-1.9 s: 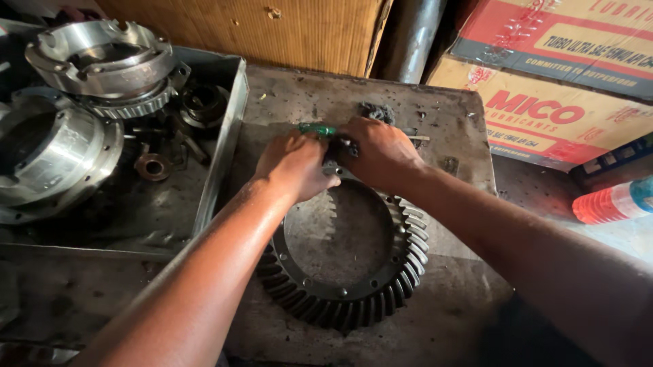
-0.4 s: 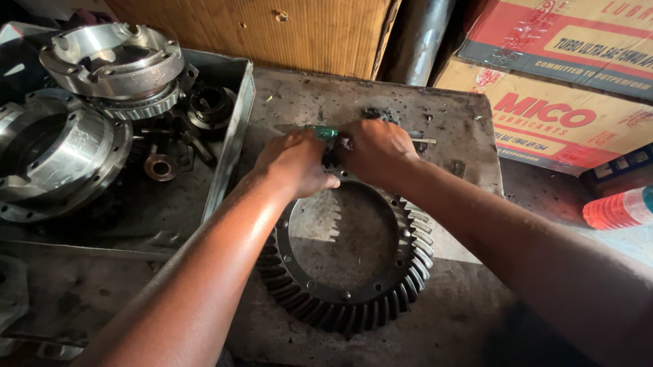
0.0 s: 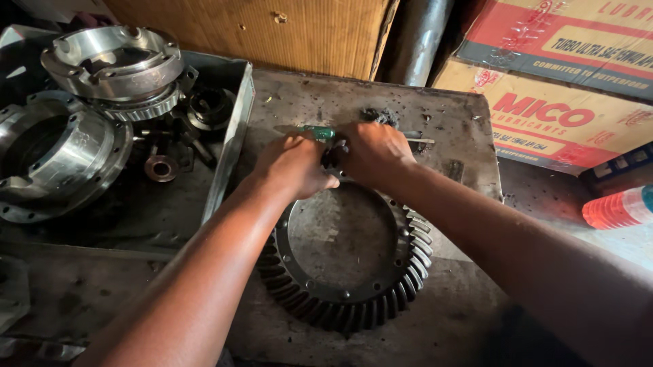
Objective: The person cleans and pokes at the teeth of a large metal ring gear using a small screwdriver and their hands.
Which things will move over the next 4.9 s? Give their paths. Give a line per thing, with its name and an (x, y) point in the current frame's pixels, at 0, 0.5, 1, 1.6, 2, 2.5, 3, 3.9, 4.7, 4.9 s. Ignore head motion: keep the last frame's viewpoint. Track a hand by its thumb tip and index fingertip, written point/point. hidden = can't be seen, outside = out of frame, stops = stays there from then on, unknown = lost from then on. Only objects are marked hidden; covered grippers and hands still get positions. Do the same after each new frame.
large metal ring gear: (345, 245) (344, 242) (346, 241) (345, 244) (344, 245) (346, 244) (347, 244) (346, 242) (345, 221) (347, 212)
dark greasy rag: (335, 152) (378, 124) (396, 138) (357, 149) (365, 146) (364, 150) (369, 147) (358, 153) (352, 153) (357, 145)
left hand: (333, 183)/(321, 155) (346, 183)/(339, 141) (359, 173)/(338, 152) (347, 178)/(331, 163) (350, 179)/(342, 149) (367, 176)/(363, 131) (351, 180)/(348, 152) (354, 178)/(344, 152) (338, 167)/(339, 135) (331, 160)/(329, 135)
right hand: (336, 152)/(339, 146) (376, 107)/(379, 103) (396, 146)/(400, 134) (354, 152)/(350, 131) (368, 158)/(364, 139) (363, 161)/(361, 141) (360, 156)/(364, 142) (355, 159)/(358, 144) (354, 167)/(354, 132) (357, 157)/(360, 127)

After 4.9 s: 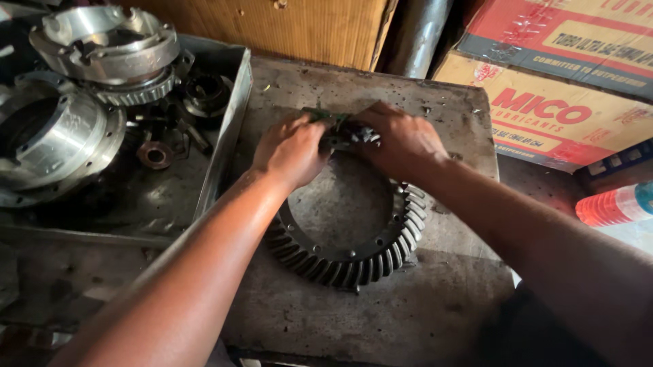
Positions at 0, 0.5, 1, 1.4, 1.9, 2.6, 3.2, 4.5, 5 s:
large metal ring gear: (343, 204) (347, 201) (330, 214) (338, 211) (355, 204) (343, 206) stops
dark greasy rag: (354, 136) (355, 133) (335, 141) (350, 145) (356, 128) (345, 126) (342, 129) (357, 124) (350, 138)
left hand: (328, 151)/(326, 125) (339, 150)/(328, 129) (322, 175)/(311, 133) (334, 176)/(323, 127) (347, 143)/(333, 129) (336, 150)/(322, 134) (333, 148)/(319, 137) (337, 148)/(337, 122) (340, 153)/(333, 127)
right hand: (355, 147)/(357, 117) (358, 134)/(362, 118) (337, 143)/(339, 132) (351, 150)/(348, 132) (352, 133)/(357, 119) (344, 125)/(345, 117) (340, 135)/(341, 122) (358, 130)/(360, 120) (359, 146)/(359, 127)

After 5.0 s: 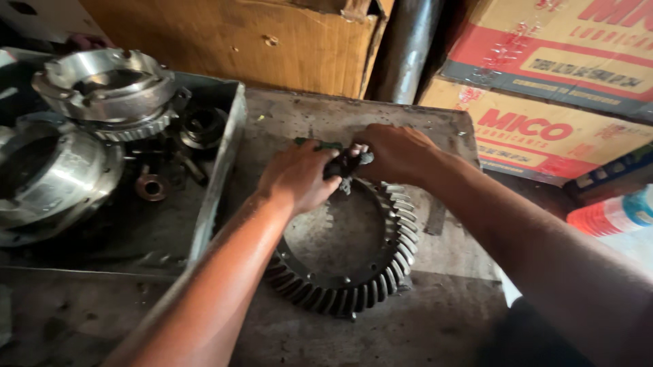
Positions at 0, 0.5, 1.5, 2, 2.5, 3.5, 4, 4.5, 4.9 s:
dark greasy rag: (348, 164) (348, 161) (346, 160) (350, 157) (352, 148) (346, 154) (349, 158) (349, 151) (348, 150)
right hand: (356, 172)/(356, 153) (353, 166)/(360, 151) (355, 157)/(358, 147) (357, 155)/(360, 146) (349, 139)/(353, 132) (347, 148)/(353, 140) (350, 154)/(351, 146) (345, 161)/(353, 146) (342, 162)/(353, 141)

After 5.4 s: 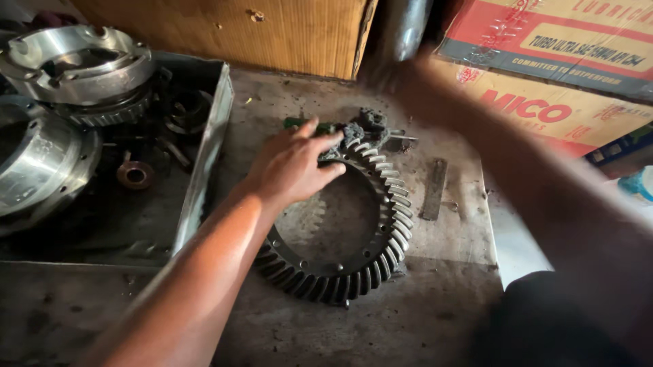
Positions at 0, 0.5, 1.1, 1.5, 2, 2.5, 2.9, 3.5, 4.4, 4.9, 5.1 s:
dark greasy rag: (346, 137) (346, 137) (346, 137) (346, 137) (339, 151) (335, 145) (340, 140) (338, 140) (335, 141) (340, 139) (335, 142)
left hand: (341, 169)/(337, 132) (339, 172)/(339, 134) (334, 171)/(331, 134) (340, 174)/(340, 137) (339, 168)/(331, 136) (332, 165)/(321, 132) stops
right hand: (364, 111)/(369, 101) (372, 87)/(376, 79) (379, 76)/(382, 73) (388, 60)/(378, 59) (346, 153)/(347, 132) (346, 142)/(352, 132) (350, 148)/(347, 135) (354, 142)/(347, 135) (351, 145)/(347, 135) (358, 139)/(350, 132) (350, 144)/(345, 136)

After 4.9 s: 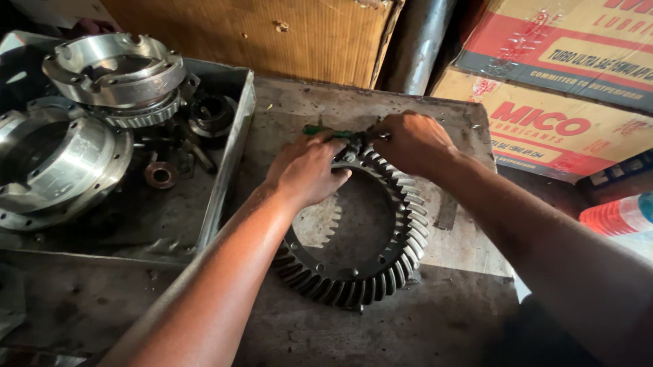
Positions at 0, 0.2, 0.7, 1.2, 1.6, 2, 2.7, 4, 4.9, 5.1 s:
right hand: (375, 146)/(368, 139) (367, 151)/(363, 143) (376, 142)/(369, 139) (371, 150)/(364, 141) (369, 149)/(365, 140) (364, 155)/(362, 147) (370, 147)/(367, 143) (367, 147)/(365, 142) (369, 146)/(368, 144) (377, 144)/(372, 141)

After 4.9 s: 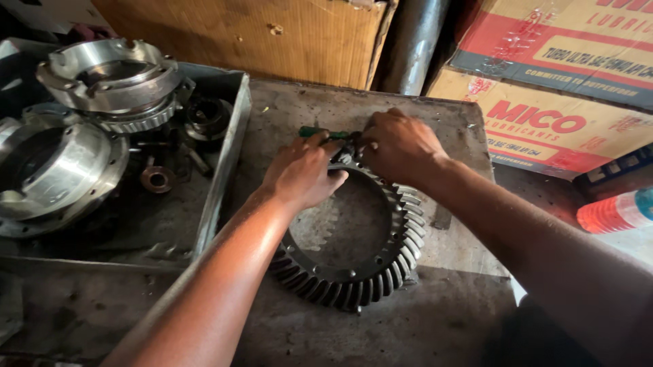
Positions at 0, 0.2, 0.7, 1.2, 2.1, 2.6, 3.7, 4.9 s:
large metal ring gear: (346, 228) (348, 228) (344, 226) (348, 228) (343, 222) (350, 243) stops
dark greasy rag: (353, 149) (359, 147) (371, 133) (383, 153) (366, 145) (342, 158) stops
left hand: (345, 175)/(338, 139) (345, 177)/(339, 144) (343, 175)/(337, 141) (345, 173)/(338, 139) (317, 166)/(313, 138) (326, 181)/(310, 165) (339, 168)/(326, 161) (341, 175)/(328, 148)
right hand: (366, 147)/(364, 145) (374, 145)/(369, 142) (373, 132)/(376, 127) (400, 165)/(402, 154) (370, 159)/(370, 144) (349, 165)/(339, 144) (348, 163)/(352, 153) (349, 162)/(350, 150)

